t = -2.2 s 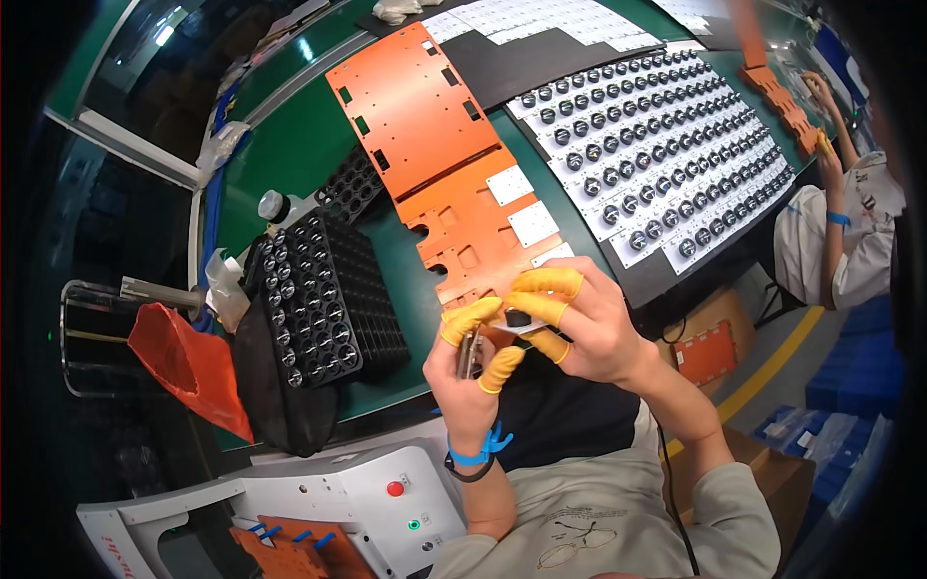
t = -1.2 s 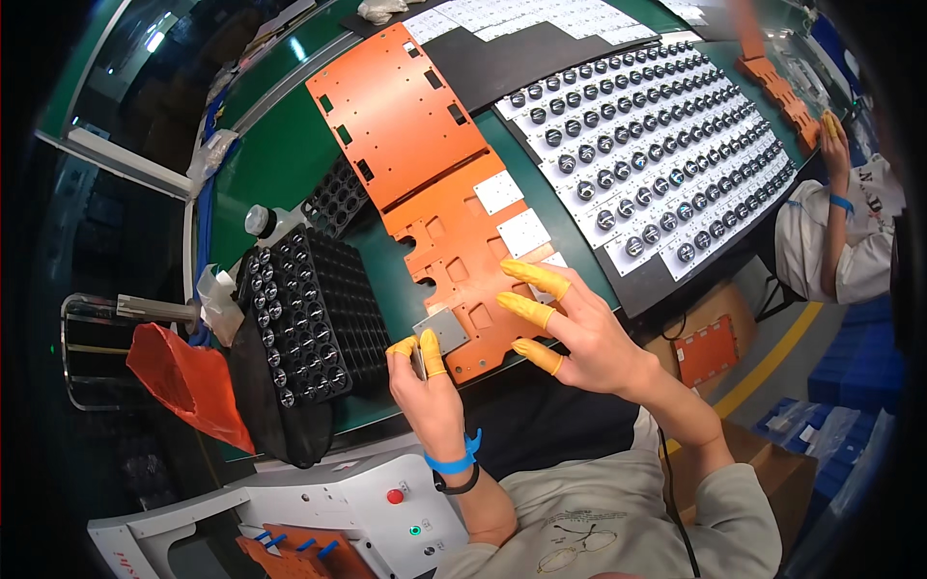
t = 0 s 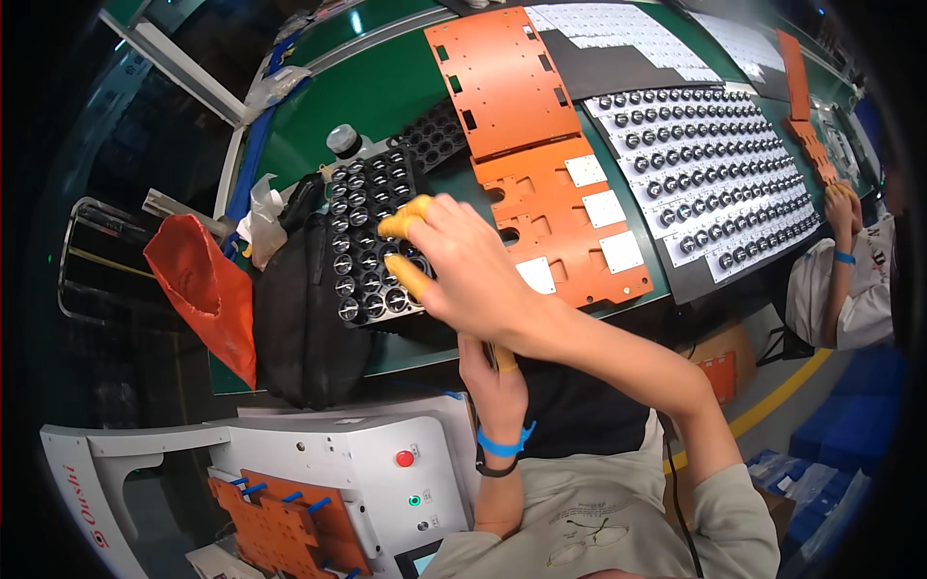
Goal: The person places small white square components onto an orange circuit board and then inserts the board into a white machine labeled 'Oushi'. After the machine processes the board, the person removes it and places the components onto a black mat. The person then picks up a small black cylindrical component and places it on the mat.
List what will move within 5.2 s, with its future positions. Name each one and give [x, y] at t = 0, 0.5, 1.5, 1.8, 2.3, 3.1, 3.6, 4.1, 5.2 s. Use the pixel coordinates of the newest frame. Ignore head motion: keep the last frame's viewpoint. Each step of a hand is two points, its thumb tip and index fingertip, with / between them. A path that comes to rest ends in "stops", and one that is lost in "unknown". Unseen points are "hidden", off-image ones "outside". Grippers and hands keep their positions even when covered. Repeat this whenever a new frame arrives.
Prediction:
white square plate: [496, 333] [492, 379] [610, 302] [617, 310] [589, 319] [595, 331] [610, 342] [649, 355] [616, 307]
black cylindrical component: hidden hidden [620, 338] [624, 337] [588, 347] [578, 353] [586, 355] [617, 370] hidden
left hand: [504, 327]/[487, 310] [458, 372]/[493, 344] [559, 351]/[573, 295] [581, 365]/[581, 300] [537, 350]/[555, 301] [547, 346]/[567, 316] [553, 350]/[586, 328] [586, 364]/[623, 334] [580, 322]/[560, 304]
right hand: [396, 264]/[393, 234] [361, 215]/[380, 192] [621, 354]/[628, 319] [628, 351]/[630, 318] [594, 366]/[602, 320] [600, 365]/[589, 337] [618, 365]/[602, 340] [623, 370]/[629, 341] [584, 334]/[582, 292]

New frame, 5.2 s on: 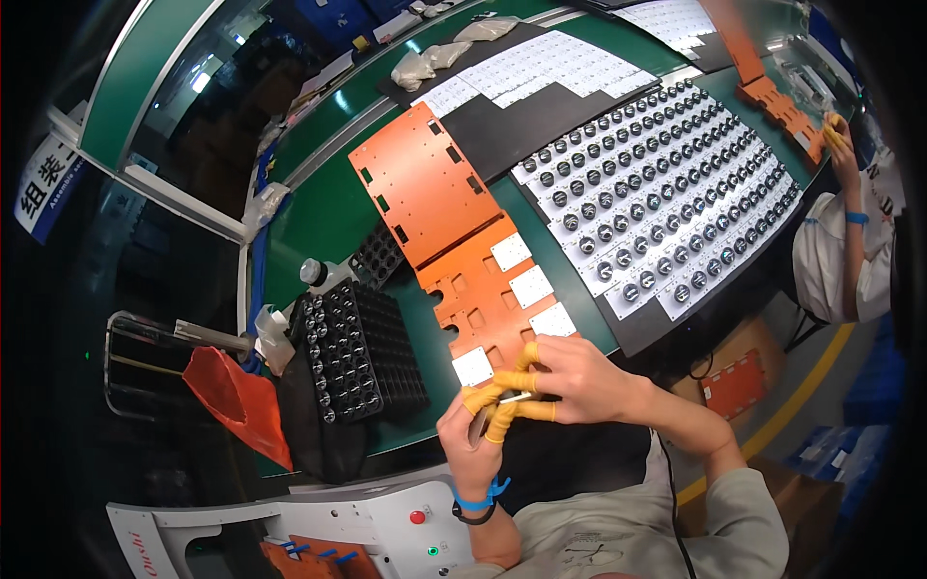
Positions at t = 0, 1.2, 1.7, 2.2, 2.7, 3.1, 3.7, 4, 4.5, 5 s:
white square plate: [513, 397] [458, 328] stops
white square plate: hidden hidden hidden [456, 421] [465, 422] [453, 408] [477, 405] [481, 394] [516, 337] [511, 347]
black cylindrical component: hidden hidden hidden hidden [324, 317] [461, 399] [490, 398] [490, 388] [521, 325] [495, 334]
left hand: [515, 400]/[498, 386] [448, 334]/[441, 345] [469, 345]/[433, 336] [471, 432]/[467, 398] [464, 445]/[473, 386] [465, 443]/[430, 374] [505, 428]/[451, 374] [507, 409]/[452, 368] [527, 367]/[470, 324] [491, 353]/[506, 328]
right hand: [521, 409]/[505, 377] [563, 425]/[535, 391] [419, 418]/[399, 386] [335, 327]/[350, 304] [330, 328]/[341, 300] [479, 411]/[461, 380] [512, 406]/[486, 382] [514, 399]/[487, 373] [518, 347]/[508, 307] [517, 381]/[504, 324]

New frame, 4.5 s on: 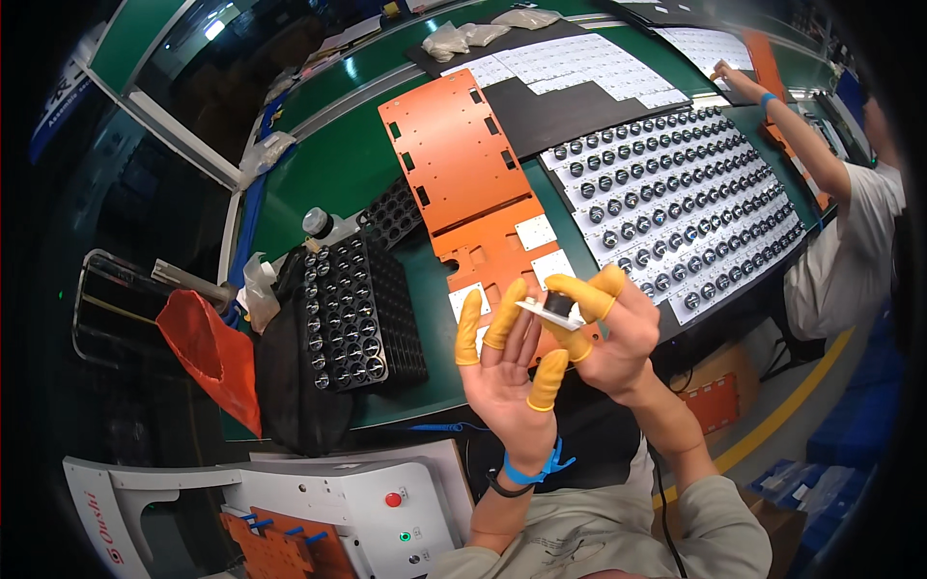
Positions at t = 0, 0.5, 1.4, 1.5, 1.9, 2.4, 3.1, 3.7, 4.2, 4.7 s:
white square plate: [550, 314] [545, 323] [470, 277] [476, 318] [489, 345] [471, 360] [486, 342] [493, 333] [518, 329] [446, 264]
black cylindrical component: [558, 303] [527, 309] [477, 319] [472, 320] [497, 345] [485, 360] [497, 346] [501, 336] hidden hidden
left hand: [565, 345]/[505, 295] [522, 328]/[534, 305] [448, 279]/[467, 280] [455, 316]/[485, 306] [468, 335]/[514, 330] [460, 345]/[504, 332] [470, 334]/[515, 333] [474, 323]/[513, 317] [477, 317]/[505, 318] [433, 265]/[421, 275]
right hand: [548, 325]/[551, 281] [537, 363]/[539, 300] [552, 345]/[553, 297] [546, 342]/[548, 292] [521, 361]/[523, 321] [505, 380]/[511, 342] [518, 359]/[519, 335] [526, 347]/[535, 326] [529, 338]/[525, 303] [548, 323]/[545, 294]

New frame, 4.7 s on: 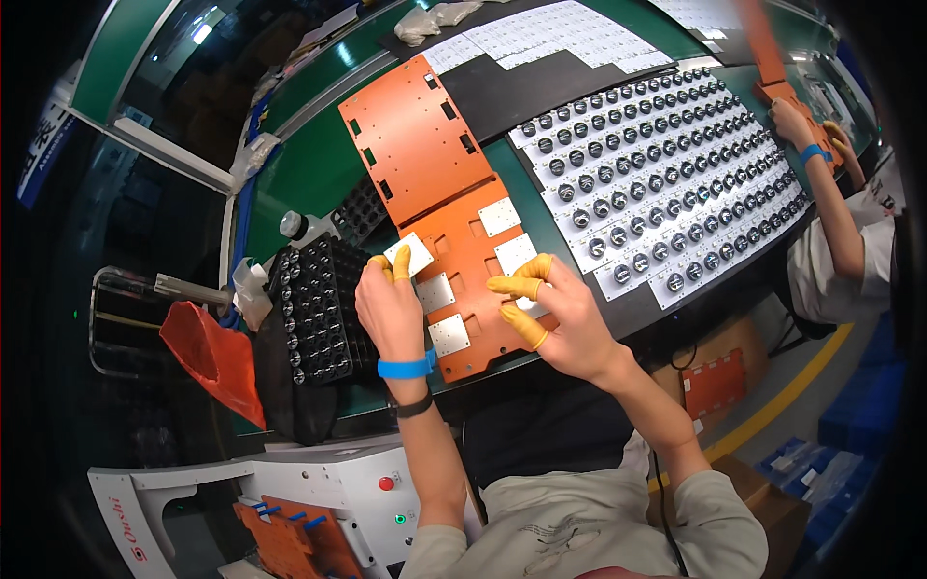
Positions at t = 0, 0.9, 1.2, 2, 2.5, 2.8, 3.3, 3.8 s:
orange hinged fixture: [449, 208] [449, 208] [449, 208] [449, 208] [452, 212] [476, 259] [479, 274] [478, 269]
left hand: [400, 257]/[391, 267] [406, 267]/[406, 269] [411, 266]/[406, 272] [507, 349]/[447, 317] [504, 342]/[448, 316] [486, 344]/[444, 321] [436, 397]/[426, 385] [495, 356]/[450, 347]
right hand: [506, 313]/[499, 285] [496, 334]/[489, 306] [485, 343]/[477, 317] [463, 218]/[463, 174] [443, 132]/[470, 118] [487, 216]/[479, 188] [560, 323]/[536, 278] [525, 284]/[546, 221]

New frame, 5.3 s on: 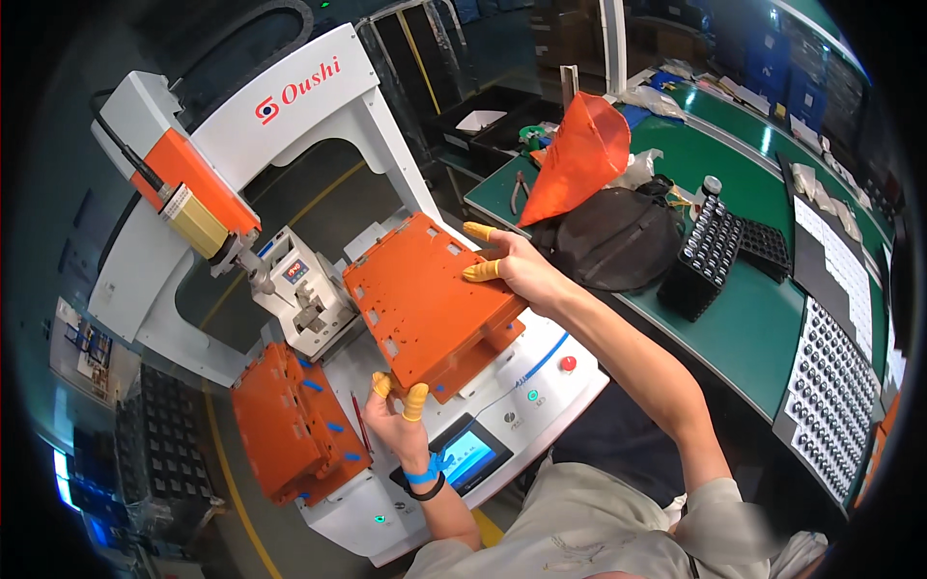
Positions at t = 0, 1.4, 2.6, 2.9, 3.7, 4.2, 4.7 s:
orange hinged fixture: [430, 297] [410, 283] [434, 289] [430, 276] stops
orange hinged fixture: [281, 423] [281, 423] [281, 423] [281, 423] [263, 408] [237, 393] [388, 423]
left hand: [425, 382]/[412, 382] [385, 353]/[366, 344] [482, 349]/[449, 304] [488, 354]/[448, 317] [247, 448]/[280, 463] [213, 428]/[208, 418] [326, 533]/[329, 497]
right hand: [467, 271]/[463, 232] [502, 454]/[500, 417] [526, 444]/[524, 408] [526, 442]/[528, 407] [539, 457]/[535, 440] [527, 462]/[524, 444] [599, 469]/[591, 447]

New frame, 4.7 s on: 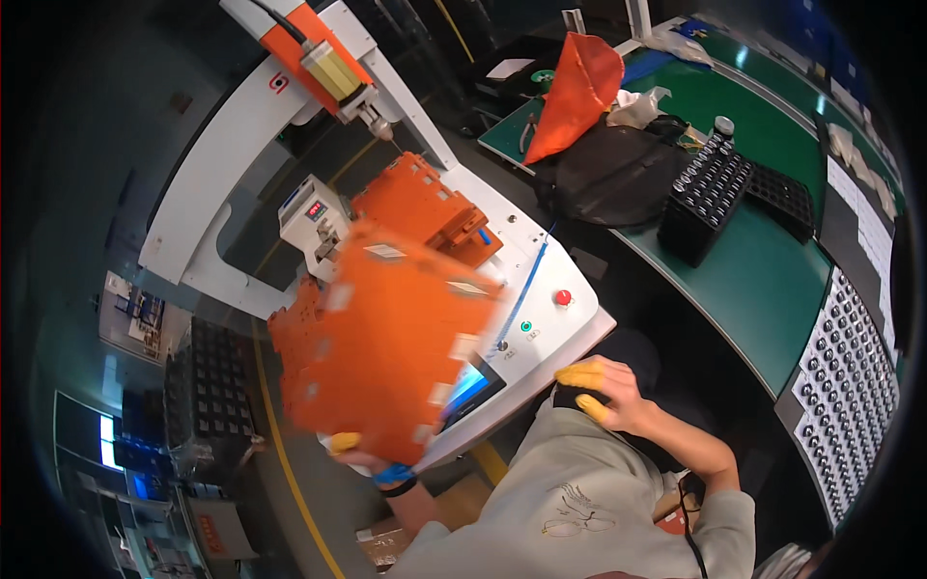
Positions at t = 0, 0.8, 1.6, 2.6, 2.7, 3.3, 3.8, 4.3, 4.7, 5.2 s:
orange hinged fixture: [391, 342] [723, 373] [779, 297] [772, 289] [774, 289] [788, 249] stops
left hand: [326, 440]/[332, 406] [620, 380]/[631, 358] [717, 325]/[715, 296] [718, 336]/[713, 308] [718, 336]/[712, 309] [718, 332]/[709, 305] [713, 328]/[708, 304] [711, 325]/[705, 302] [710, 326]/[707, 302] [709, 335]/[708, 308]
right hand: [571, 404]/[566, 379] [744, 413]/[738, 394] [774, 355]/[807, 342] [759, 347]/[777, 311] [768, 342]/[783, 306] [838, 222]/[835, 223] [803, 288]/[809, 300] [800, 291]/[801, 303] [802, 287]/[805, 297] [783, 270]/[788, 279]

